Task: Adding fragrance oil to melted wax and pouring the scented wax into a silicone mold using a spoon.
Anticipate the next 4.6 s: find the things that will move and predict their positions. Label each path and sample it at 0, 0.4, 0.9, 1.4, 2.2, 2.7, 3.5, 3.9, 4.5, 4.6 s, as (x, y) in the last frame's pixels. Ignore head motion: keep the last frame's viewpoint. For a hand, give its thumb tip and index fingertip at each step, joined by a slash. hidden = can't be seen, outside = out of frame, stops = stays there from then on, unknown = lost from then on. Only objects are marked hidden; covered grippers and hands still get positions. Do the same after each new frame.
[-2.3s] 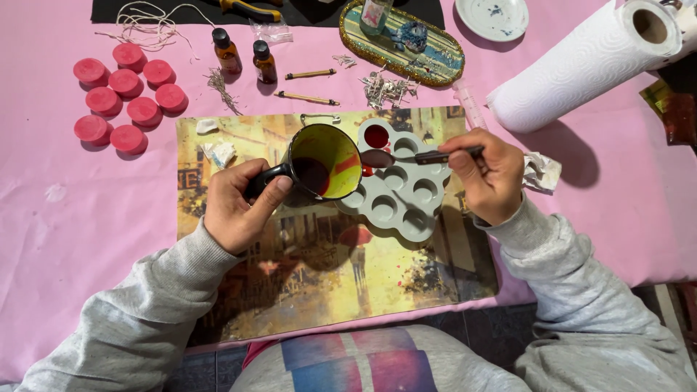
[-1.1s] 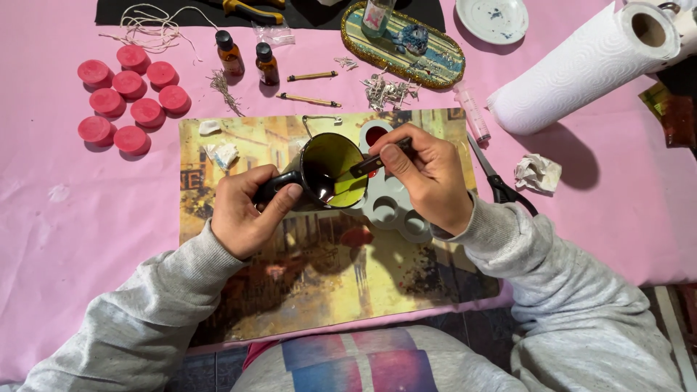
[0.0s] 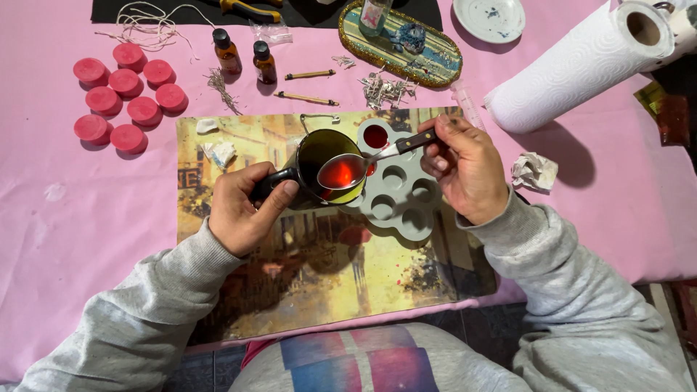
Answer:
metal spoon with dark handle: (388, 151) (407, 149) (431, 139) (431, 142) (430, 141) (375, 148) (361, 164) (377, 154) (413, 144) (419, 142)
right hand: (444, 116)/(425, 124) (462, 112)/(444, 122) (493, 104)/(474, 114) (485, 112)/(469, 123) (485, 113)/(467, 124) (425, 117)/(409, 126) (408, 127)/(392, 139) (430, 116)/(413, 126) (468, 108)/(451, 118) (475, 105)/(457, 116)

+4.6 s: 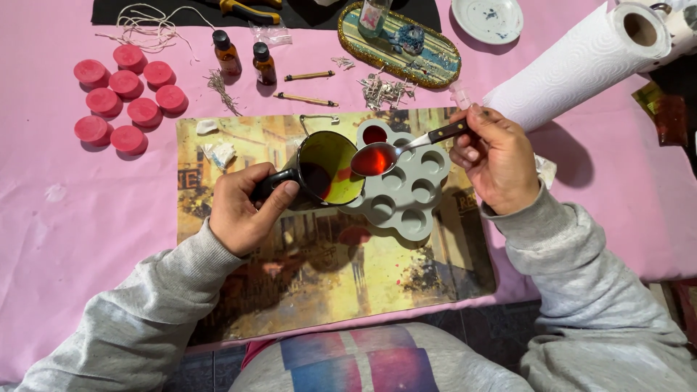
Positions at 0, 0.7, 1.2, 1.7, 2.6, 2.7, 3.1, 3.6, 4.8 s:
metal spoon with dark handle: (419, 142) (433, 142) (426, 145) (429, 142) (359, 162) (359, 165) (360, 166) (383, 153) (432, 145)
right hand: (475, 105)/(457, 116) (489, 112)/(472, 122) (473, 120)/(458, 131) (486, 113)/(469, 123) (379, 143)/(371, 146) (381, 145)/(371, 150) (411, 128)/(395, 141) (439, 117)/(421, 125) (487, 116)/(470, 126)

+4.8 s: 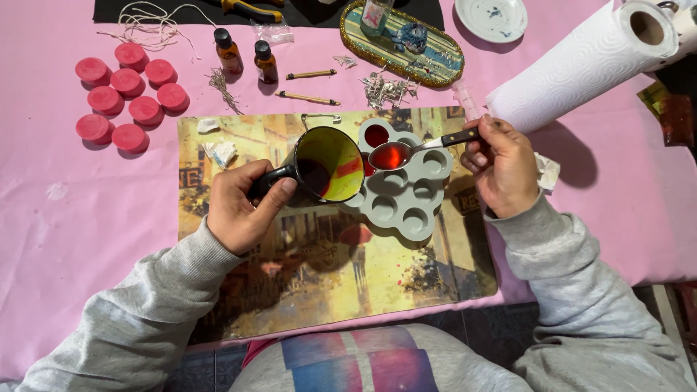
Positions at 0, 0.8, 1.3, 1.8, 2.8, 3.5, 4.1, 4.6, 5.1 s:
metal spoon with dark handle: (432, 144) (428, 151) (381, 152) (358, 164) (397, 147) (429, 133) (429, 142) (425, 155) (399, 143)
right hand: (488, 115)/(471, 125) (480, 126)/(463, 136) (439, 115)/(419, 125) (372, 140)/(365, 148) (455, 107)/(437, 118) (496, 92)/(475, 106) (485, 112)/(468, 123) (468, 139)/(455, 145) (464, 102)/(440, 115)

